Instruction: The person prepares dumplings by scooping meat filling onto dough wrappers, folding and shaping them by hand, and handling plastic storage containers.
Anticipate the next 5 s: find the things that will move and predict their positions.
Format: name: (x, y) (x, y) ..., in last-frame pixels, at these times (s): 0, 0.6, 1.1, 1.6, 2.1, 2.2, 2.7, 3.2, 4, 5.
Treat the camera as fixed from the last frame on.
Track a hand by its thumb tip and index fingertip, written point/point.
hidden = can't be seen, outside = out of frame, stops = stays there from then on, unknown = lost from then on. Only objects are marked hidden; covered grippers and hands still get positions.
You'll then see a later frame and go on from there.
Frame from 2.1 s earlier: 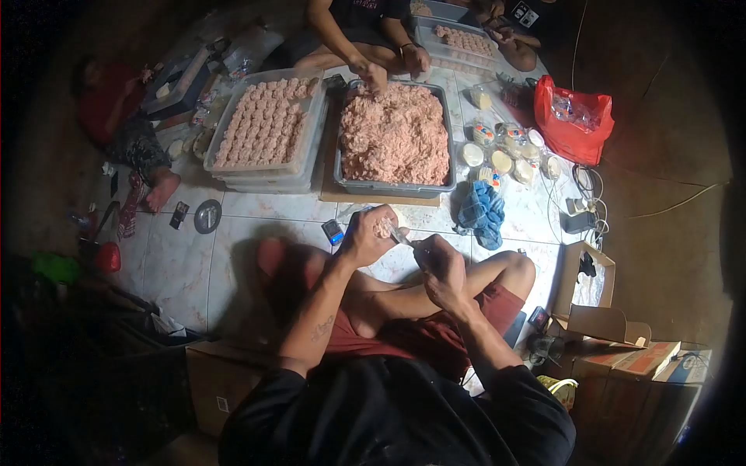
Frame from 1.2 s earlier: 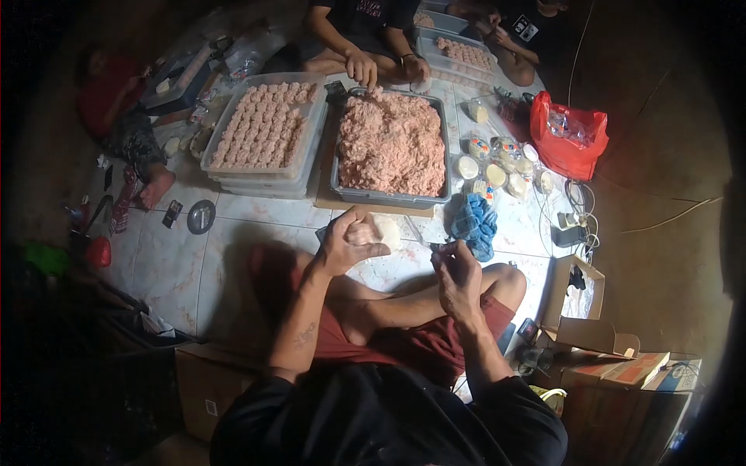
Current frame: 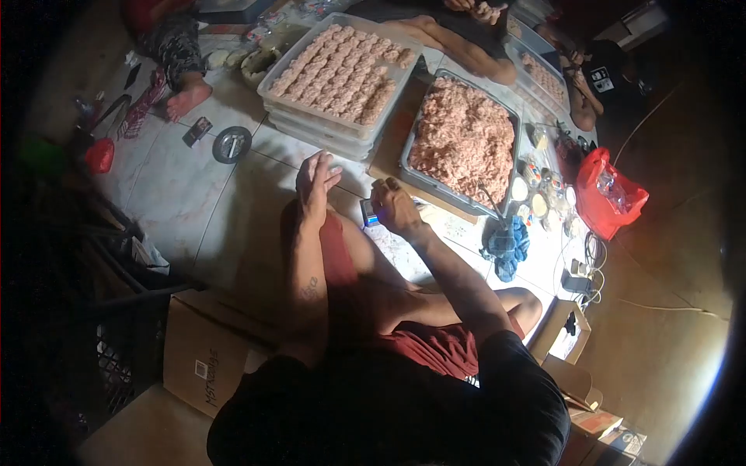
metal fork: (492, 200) (492, 200) (492, 200) (516, 160) (501, 162) (485, 155) (470, 183) (482, 191) (514, 169) (458, 240)
left hand: (327, 155)/(328, 154) (336, 160)/(335, 159) (436, 244)/(439, 230) (441, 236)/(437, 233) (443, 239)/(434, 227) (443, 241)/(435, 229) (439, 243)/(430, 230) (447, 239)/(438, 233) (440, 228)/(443, 225) (403, 187)/(446, 197)
right hand: (377, 196)/(378, 188) (410, 213)/(411, 198) (496, 204)/(494, 204) (529, 169)/(529, 167) (505, 174)/(498, 171) (499, 169)/(498, 168) (484, 179)/(484, 178) (491, 192)/(493, 191) (525, 182)/(523, 181) (475, 263)/(470, 253)

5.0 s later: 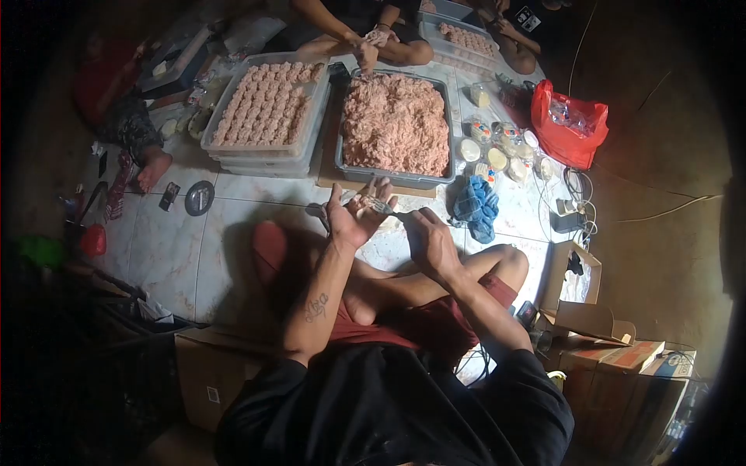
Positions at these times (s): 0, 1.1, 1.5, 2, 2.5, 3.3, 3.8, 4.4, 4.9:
metal fork: (390, 211) (383, 222) (394, 218) (366, 219) (318, 209) (357, 205) (382, 197) (410, 199) (404, 219)
meat dumpling: (369, 209) (369, 209) (370, 221) (264, 203) (264, 199) (272, 196) (348, 203) (389, 228) (360, 200)
left hand: (335, 184)/(376, 178) (329, 184)/(379, 183) (338, 191)/(382, 198) (231, 198)/(260, 177) (228, 202)/(253, 177) (237, 192)/(267, 173) (318, 168)/(369, 185) (366, 180)/(393, 187) (393, 201)/(377, 206)
right hand: (414, 227)/(405, 219) (405, 237)/(396, 227) (421, 237)/(411, 226) (373, 229)/(376, 218) (325, 214)/(326, 203) (354, 220)/(362, 194) (403, 207)/(395, 201) (401, 216)/(396, 221) (409, 234)/(399, 234)

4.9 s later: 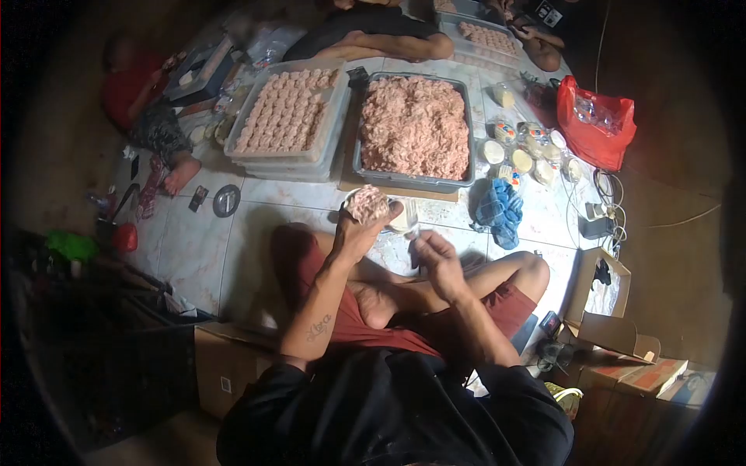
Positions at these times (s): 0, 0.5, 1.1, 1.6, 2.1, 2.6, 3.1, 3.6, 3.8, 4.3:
metal fork: (414, 224) (420, 223) (418, 232) (415, 225) (411, 237) (407, 237) (415, 230) (425, 221) (413, 226) (400, 228)
meat dumpling: (367, 205) (370, 213) (368, 211) (373, 213) (389, 226) (390, 222) (389, 218) stops
left hand: (399, 206)/(385, 211) (402, 226)/(379, 207) (400, 228)/(379, 208) (406, 228)/(388, 207) (414, 238)/(402, 220) (416, 245)/(401, 216) (409, 232)/(392, 213) (413, 237)/(397, 213) (414, 228)/(397, 211) (409, 230)/(392, 216)
right hand: (419, 240)/(409, 239) (426, 238)/(417, 238) (423, 249)/(414, 249) (427, 244)/(419, 236) (410, 253)/(405, 244) (410, 254)/(404, 252) (447, 251)/(439, 238) (440, 241)/(444, 241) (435, 240)/(435, 238) (423, 242)/(426, 242)

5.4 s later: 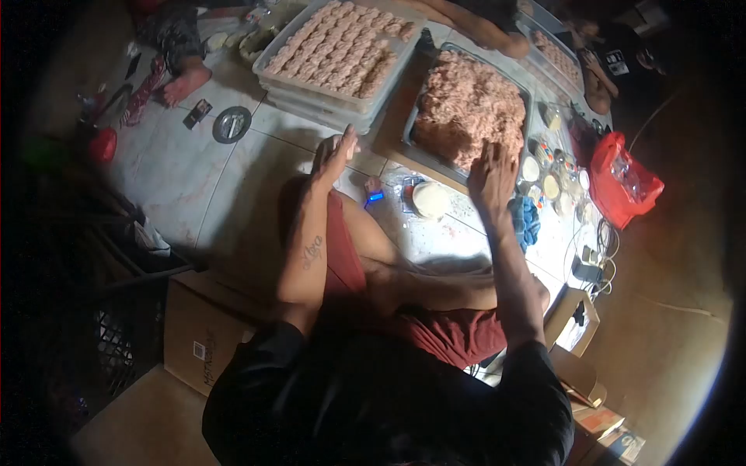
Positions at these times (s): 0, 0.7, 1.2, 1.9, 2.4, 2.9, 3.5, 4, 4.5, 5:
meat dumpling: (372, 184) hidden hidden (382, 147) (412, 101) (394, 27) hidden hidden hidden hidden
blue cloth: (525, 221) (525, 221) (525, 221) (525, 221) (525, 221) (525, 221) (525, 221) (525, 221) (519, 227) (560, 231)
left hand: (353, 129)/(353, 148) (373, 138)/(376, 146) (383, 151)/(371, 148) (348, 119)/(384, 144) (380, 146)/(383, 151) (383, 149)/(376, 156) (382, 139)/(376, 147) (383, 147)/(382, 154) (401, 131)/(451, 158) (576, 173)/(565, 186)
right hand: (477, 157)/(484, 148) (409, 83)/(406, 80) (394, 45)/(397, 37) (399, 110)/(393, 102) (408, 103)/(411, 83) (402, 26)/(395, 23) (407, 39)/(394, 43) (496, 88)/(498, 89) (527, 214)/(537, 215) (579, 235)/(574, 229)

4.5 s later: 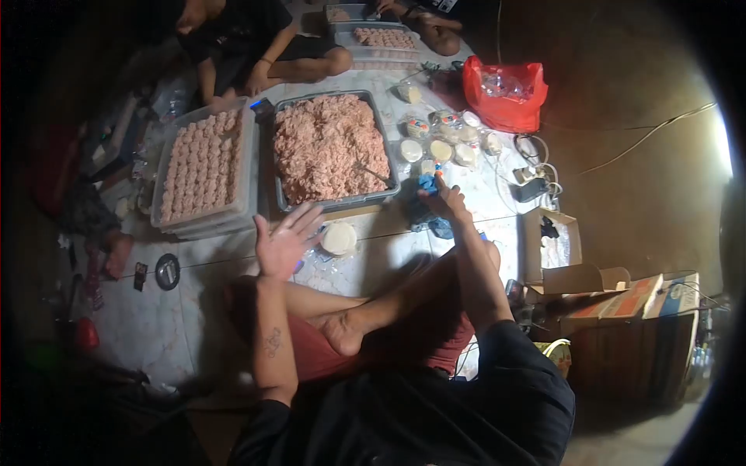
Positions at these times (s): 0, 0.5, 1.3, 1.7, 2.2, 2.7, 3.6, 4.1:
blue cloth: (431, 204) (465, 183) (451, 187) (437, 216) (434, 186) (428, 209) stops
empty clear plastic container: hidden hidden hidden hidden hidden (213, 199) (272, 178) (362, 177)
clear plastic lid with white sticker: hidden hidden hidden hidden hidden (203, 180) (268, 166) (361, 163)
left hand: (254, 215)/(309, 203) (401, 137)/(422, 148) (436, 177)/(446, 162) (464, 176)/(492, 164) (434, 237)/(428, 217) (157, 231)/(163, 235) (224, 229)/(227, 221) (305, 213)/(298, 195)
right hand: (427, 190)/(438, 183) (474, 173)/(470, 171) (461, 185)/(450, 177) (444, 172)/(442, 167) (435, 174)/(437, 167) (305, 212)/(297, 199) (356, 185)/(363, 178) (440, 207)/(451, 207)

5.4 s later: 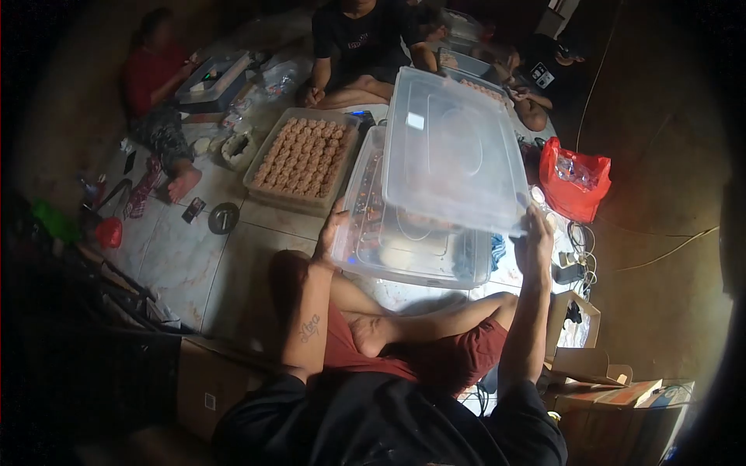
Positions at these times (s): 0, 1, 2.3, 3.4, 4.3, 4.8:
metal fork: (445, 209) (445, 209) (445, 209) (445, 209) (446, 208) (431, 194)
empty clear plastic container: (410, 227) (407, 200) (296, 168) (303, 146) stops
clear plastic lid with white sticker: (455, 151) (295, 125) hidden hidden hidden hidden
left hand: (344, 212)/(354, 192) (335, 202)/(346, 179) (241, 168)/(249, 163) (257, 132)/(243, 124) (387, 262)/(392, 255) (394, 258)/(395, 254)
right hand: (532, 208)/(521, 196) (501, 212)/(481, 207) (368, 157)/(361, 163) (356, 157)/(363, 148) (455, 206)/(460, 201) (440, 190)/(442, 199)

